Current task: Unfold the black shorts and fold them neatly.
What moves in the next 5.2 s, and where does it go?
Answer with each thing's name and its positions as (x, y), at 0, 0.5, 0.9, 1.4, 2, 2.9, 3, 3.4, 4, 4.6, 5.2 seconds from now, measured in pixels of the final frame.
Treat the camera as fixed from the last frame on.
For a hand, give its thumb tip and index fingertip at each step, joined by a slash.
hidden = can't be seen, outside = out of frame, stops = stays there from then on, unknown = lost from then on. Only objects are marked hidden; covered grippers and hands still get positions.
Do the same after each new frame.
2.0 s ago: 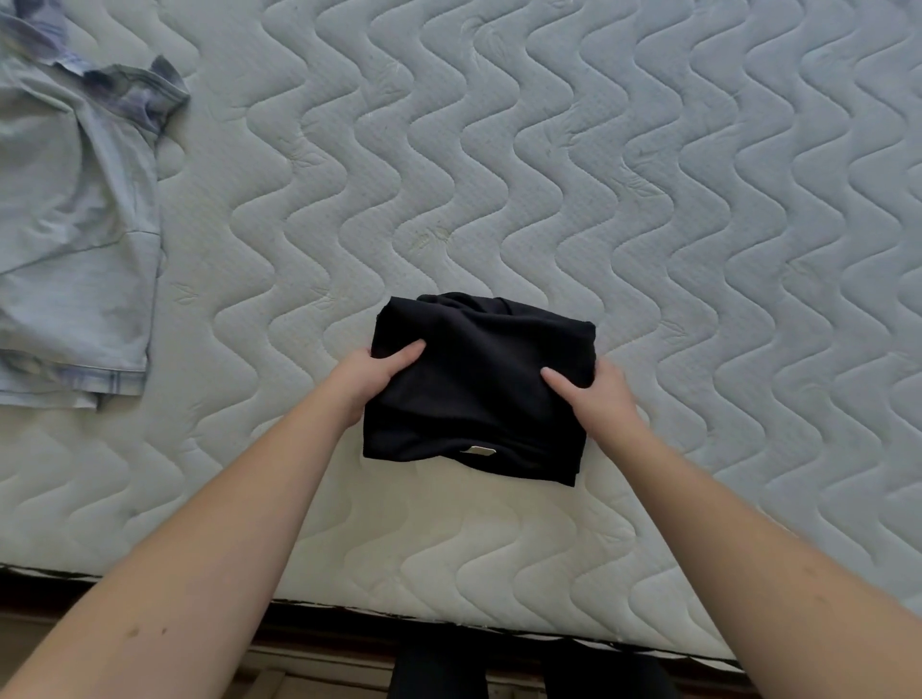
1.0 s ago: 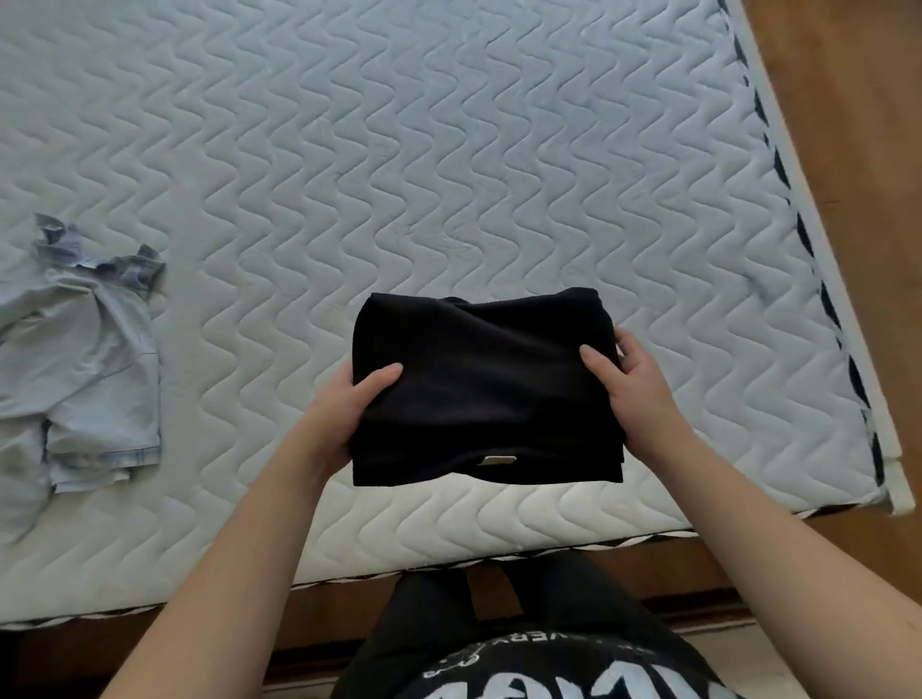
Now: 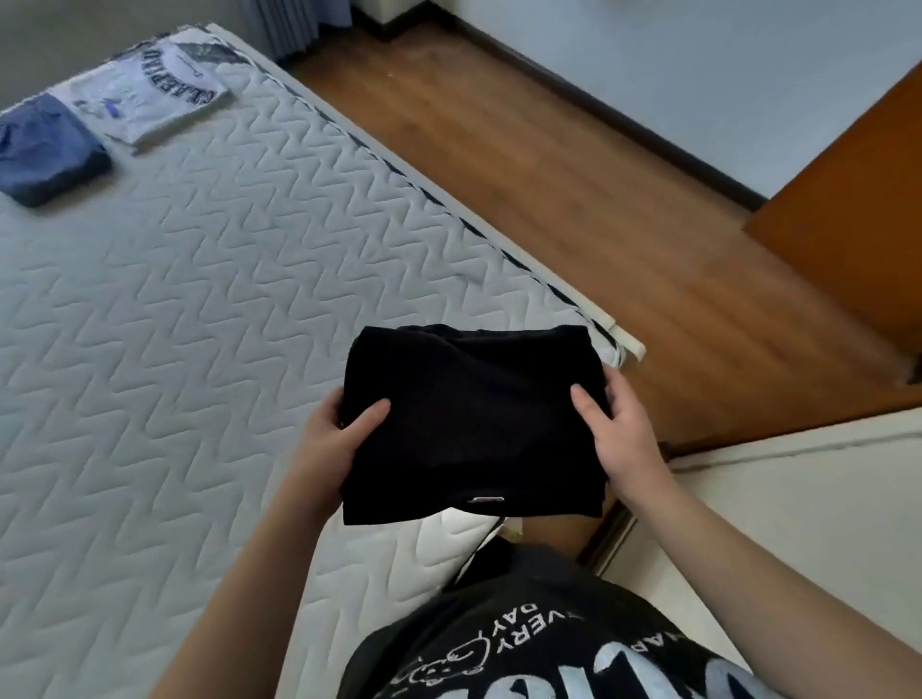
black shorts: (474, 422) (635, 364) (708, 288) (741, 216) (768, 142) (706, 34) (675, 18) outside outside outside outside
left hand: (389, 400)/(383, 384) (572, 316)/(554, 295) (653, 238)/(638, 218) (685, 169)/(674, 158) (720, 108)/(697, 109) (665, 17)/(638, 35) (634, 1)/(607, 18) outside outside outside outside
right hand: (571, 383)/(578, 358) (736, 359)/(750, 339) (799, 279)/(805, 265) (832, 211)/(844, 197) (839, 124)/(845, 114) (743, 4)/outside outside outside outside outside outside

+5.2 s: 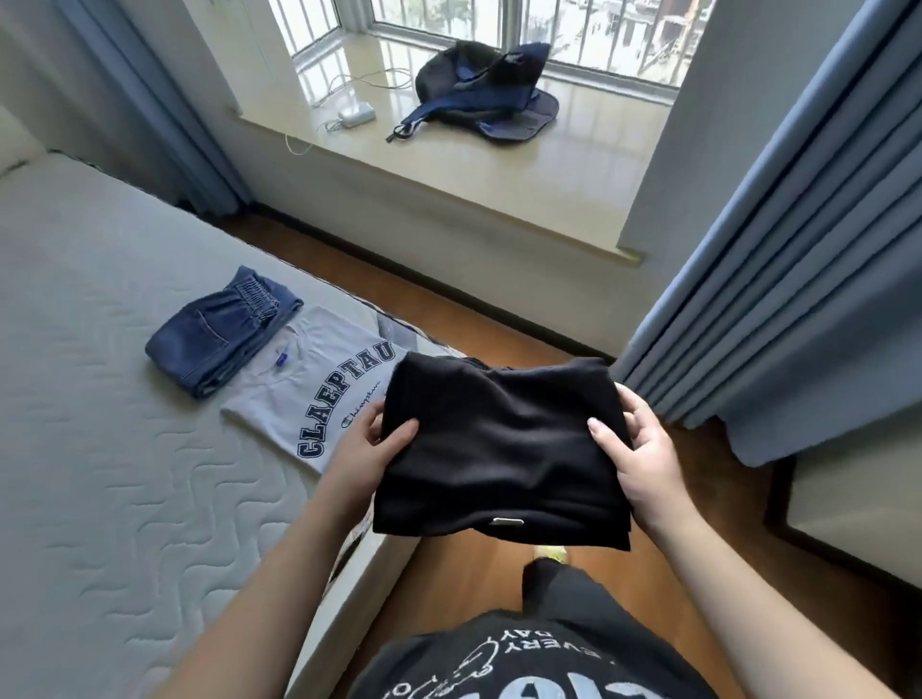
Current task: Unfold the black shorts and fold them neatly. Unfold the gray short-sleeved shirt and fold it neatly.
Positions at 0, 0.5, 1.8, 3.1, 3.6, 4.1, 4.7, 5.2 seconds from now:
black shorts: (501, 450) (442, 342) (226, 268) (224, 316) stops
left hand: (417, 426)/(413, 408) (357, 355)/(344, 348) (165, 292)/(150, 304) (199, 346)/(182, 366) (213, 321)/(188, 309) (210, 342)/(183, 335) (232, 340)/(213, 333) (264, 346)/(227, 338)
right hand: (588, 422)/(603, 386) (499, 283)/(497, 257) (259, 225)/(252, 203) (259, 295)/(263, 283) (221, 307)/(208, 293) (251, 303)/(249, 288) (271, 288)/(261, 277) (303, 296)/(286, 279)

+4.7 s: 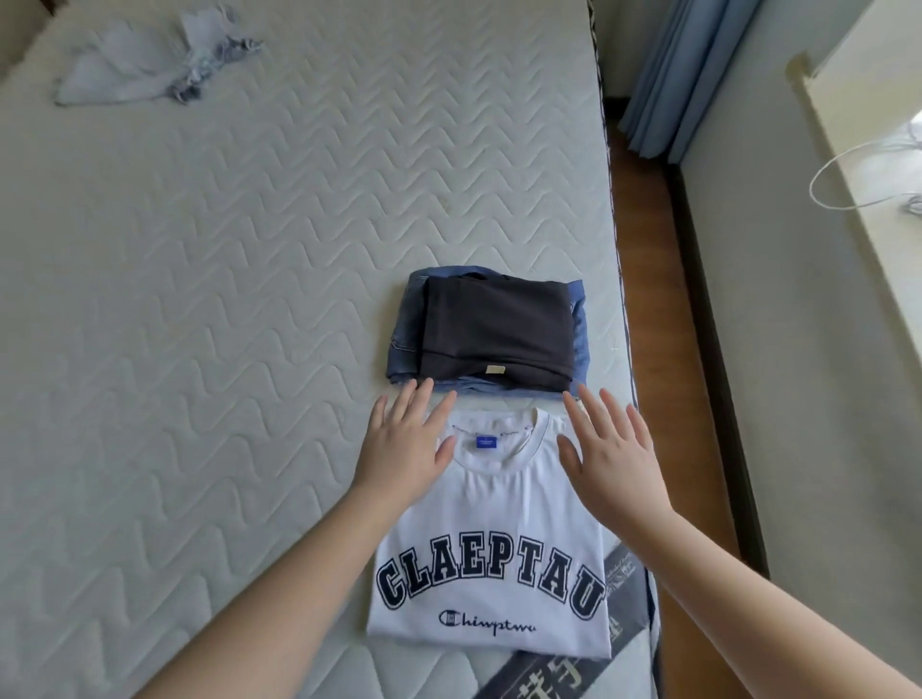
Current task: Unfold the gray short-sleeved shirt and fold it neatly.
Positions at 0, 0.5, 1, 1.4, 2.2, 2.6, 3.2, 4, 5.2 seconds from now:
left hand: (449, 433)/(447, 391) outside/(358, 678) outside outside unknown
right hand: (562, 435)/(570, 392) outside/(574, 672) outside outside unknown

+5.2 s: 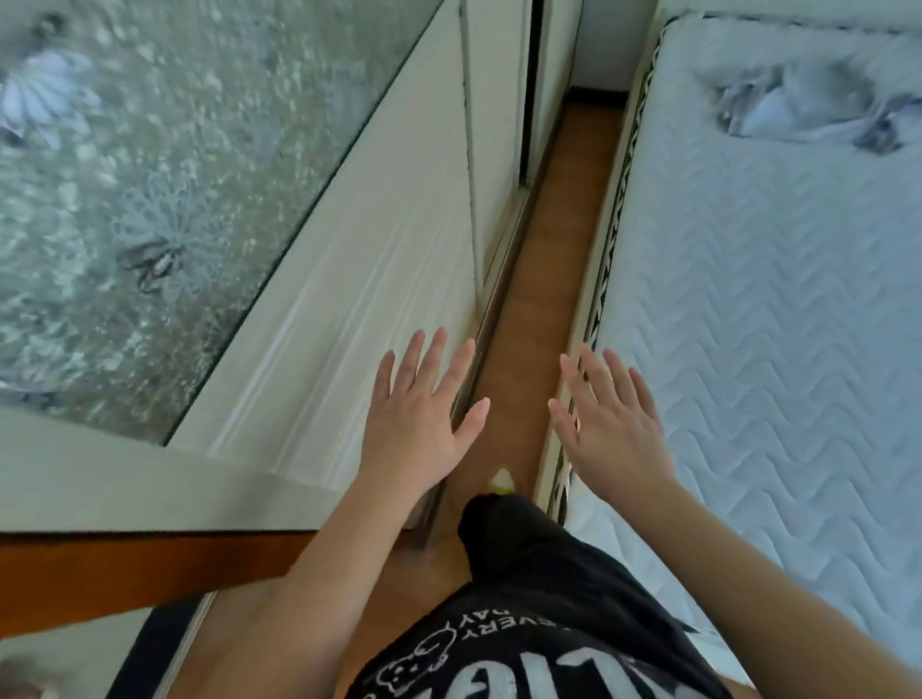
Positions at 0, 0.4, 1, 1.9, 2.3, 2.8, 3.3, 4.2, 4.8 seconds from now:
gray short-sleeved shirt with plaid collar: (810, 104) (810, 104) (810, 104) (810, 104) (810, 104) (810, 104) (810, 104) (811, 112) (826, 73)
left hand: (483, 395)/(464, 337) (581, 213)/(570, 172) (647, 69)/(646, 43) outside outside outside (784, 5)/outside (732, 95)/(740, 105) (769, 34)/(778, 48)
right hand: (556, 400)/(570, 357) (637, 232)/(650, 213) (697, 100)/(718, 82) outside outside outside (796, 12)/(823, 16) (749, 123)/(755, 129) (802, 109)/(799, 111)

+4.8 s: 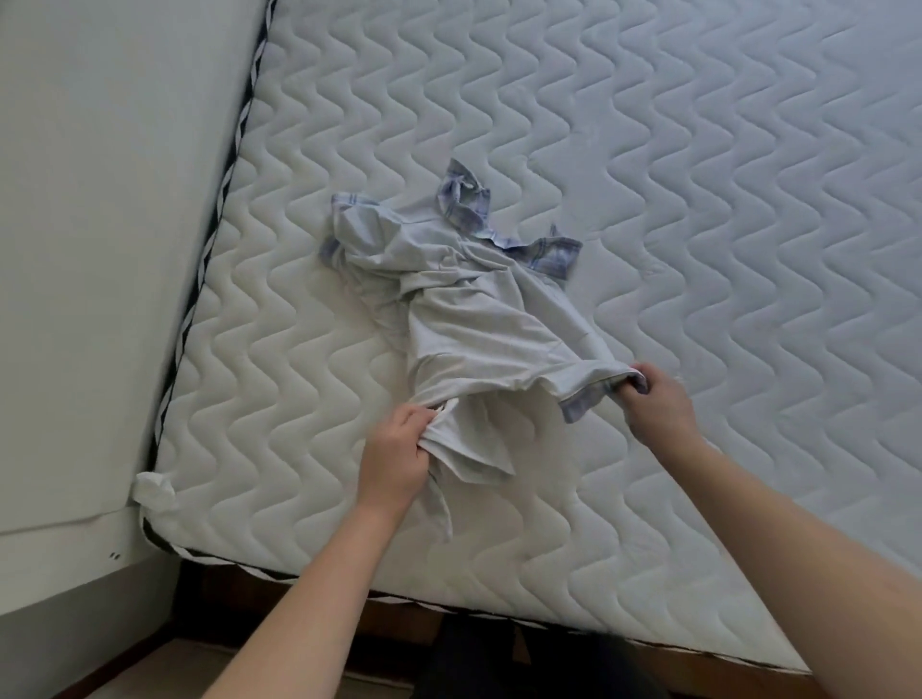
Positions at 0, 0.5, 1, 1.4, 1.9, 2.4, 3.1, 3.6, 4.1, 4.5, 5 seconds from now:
gray short-sleeved shirt with plaid collar: (475, 317) (522, 355) (560, 385) (541, 408) (543, 435) (532, 433) (539, 446) (553, 446) (556, 449) (572, 472) (565, 454)
left hand: (418, 443)/(439, 415) (545, 386)/(533, 398) (524, 429)/(527, 415) (440, 506)/(458, 480) (494, 527)/(513, 532) (513, 567)/(535, 578) (493, 540)/(497, 523) (533, 553)/(543, 515) (513, 530)/(494, 516) (553, 497)/(512, 568) (497, 516)/(505, 483)
right hand: (611, 383)/(613, 387) (587, 481)/(557, 405) (717, 442)/(673, 416) (698, 512)/(675, 491) (684, 556)/(664, 532) (573, 469)/(567, 428) (649, 539)/(638, 503) (639, 483)/(619, 461) (697, 520)/(700, 500) (673, 606)/(653, 533) (772, 528)/(729, 509)

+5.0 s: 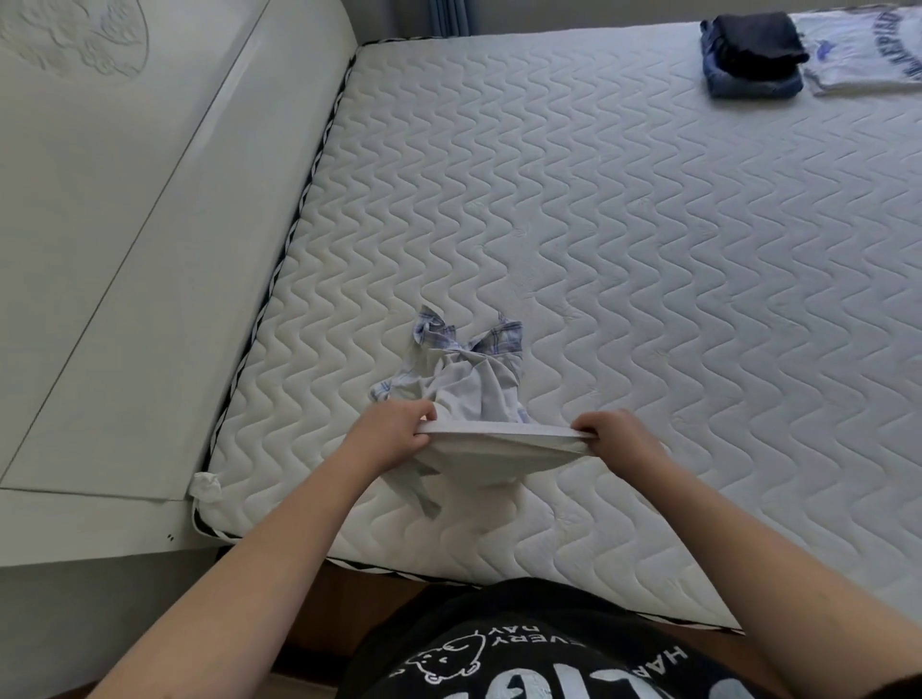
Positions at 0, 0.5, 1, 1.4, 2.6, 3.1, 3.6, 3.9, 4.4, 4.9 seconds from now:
gray short-sleeved shirt with plaid collar: (473, 408) (452, 412) (419, 405) (414, 406) (430, 153) outside (456, 201) (462, 279) (474, 306) (475, 312)
left hand: (422, 430)/(430, 416) (359, 461)/(359, 472) (310, 448)/(316, 442) (284, 411)/(280, 421) outside/(249, 11) outside (301, 233)/(312, 234) (336, 346)/(334, 352) (344, 421)/(351, 419) (348, 426)/(347, 423)
right hand: (593, 443)/(573, 437) (585, 436)/(568, 427) (565, 413)/(547, 398) (582, 407)/(568, 386) outside/(666, 14) outside (621, 255)/(622, 260) (594, 374)/(595, 374) (581, 425)/(582, 430) (597, 444)/(597, 441)

